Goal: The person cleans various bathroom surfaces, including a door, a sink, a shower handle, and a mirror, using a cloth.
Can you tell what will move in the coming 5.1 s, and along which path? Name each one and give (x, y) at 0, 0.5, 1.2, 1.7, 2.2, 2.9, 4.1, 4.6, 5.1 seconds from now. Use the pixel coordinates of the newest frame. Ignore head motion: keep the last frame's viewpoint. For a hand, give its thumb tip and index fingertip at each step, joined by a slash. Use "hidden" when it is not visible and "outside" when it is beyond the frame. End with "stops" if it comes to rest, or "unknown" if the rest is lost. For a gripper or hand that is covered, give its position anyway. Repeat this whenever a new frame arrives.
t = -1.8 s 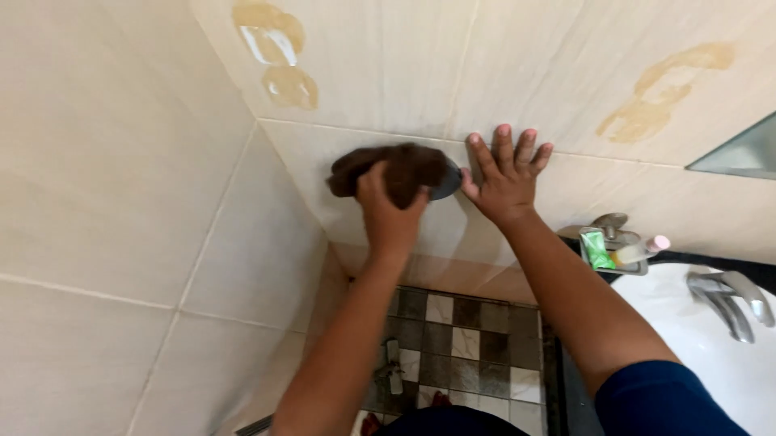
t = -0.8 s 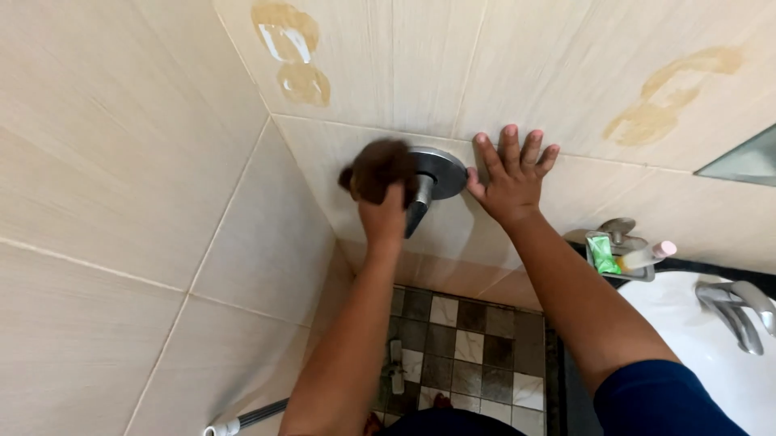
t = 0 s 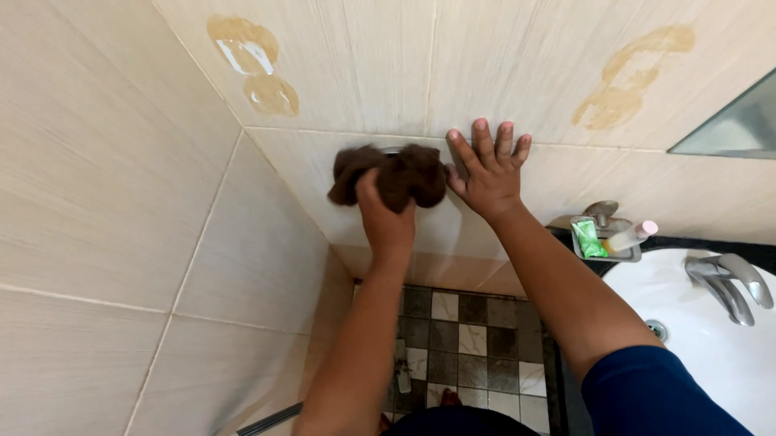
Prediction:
dark brown cloth: (390, 176) (359, 190) (353, 205) (393, 216) (395, 228) (380, 220) (627, 367) (687, 423) outside
left hand: (413, 200)/(380, 168) (360, 194)/(361, 190) (369, 227)/(356, 211) (408, 235)/(369, 212) (410, 253)/(376, 229) (366, 231)/(375, 230) (558, 347)/(552, 330) (578, 406)/(574, 391) outside/(673, 412)
right hand: (451, 164)/(452, 133) (447, 166)/(450, 135) (447, 167)/(448, 134) (448, 166)/(451, 135) (447, 165)/(449, 135) (452, 168)/(452, 137) (628, 398)/(687, 365) (649, 429)/(680, 391) outside

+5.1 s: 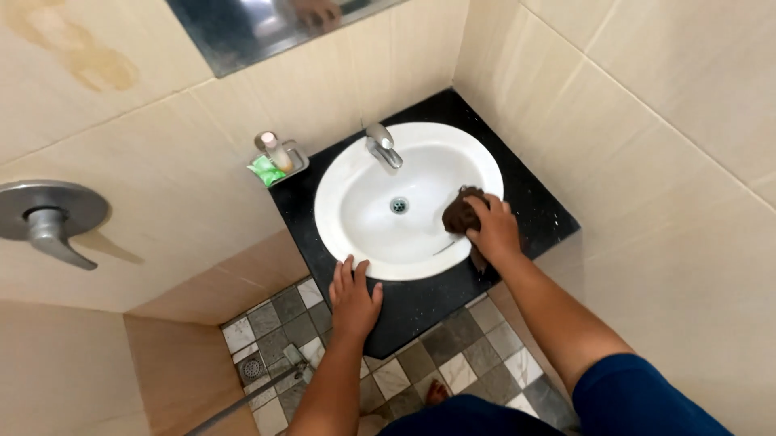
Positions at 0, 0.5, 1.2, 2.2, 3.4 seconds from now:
dark brown cloth: (466, 213) (427, 243) (466, 202) outside outside
left hand: (379, 285)/(366, 263) (378, 283)/(362, 257) (314, 241)/(310, 224) outside outside
right hand: (468, 238)/(467, 202) (438, 268)/(427, 235) (455, 206)/(484, 183) outside outside

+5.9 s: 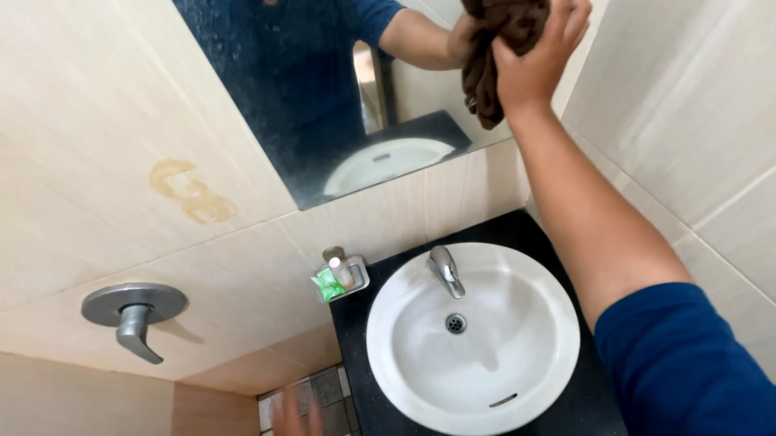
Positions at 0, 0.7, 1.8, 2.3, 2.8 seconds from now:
dark brown cloth: (512, 36) (492, 28) (288, 52) (369, 32) (448, 13)
right hand: (499, 40)/outside (467, 47)/outside (264, 81)/(223, 45) unknown

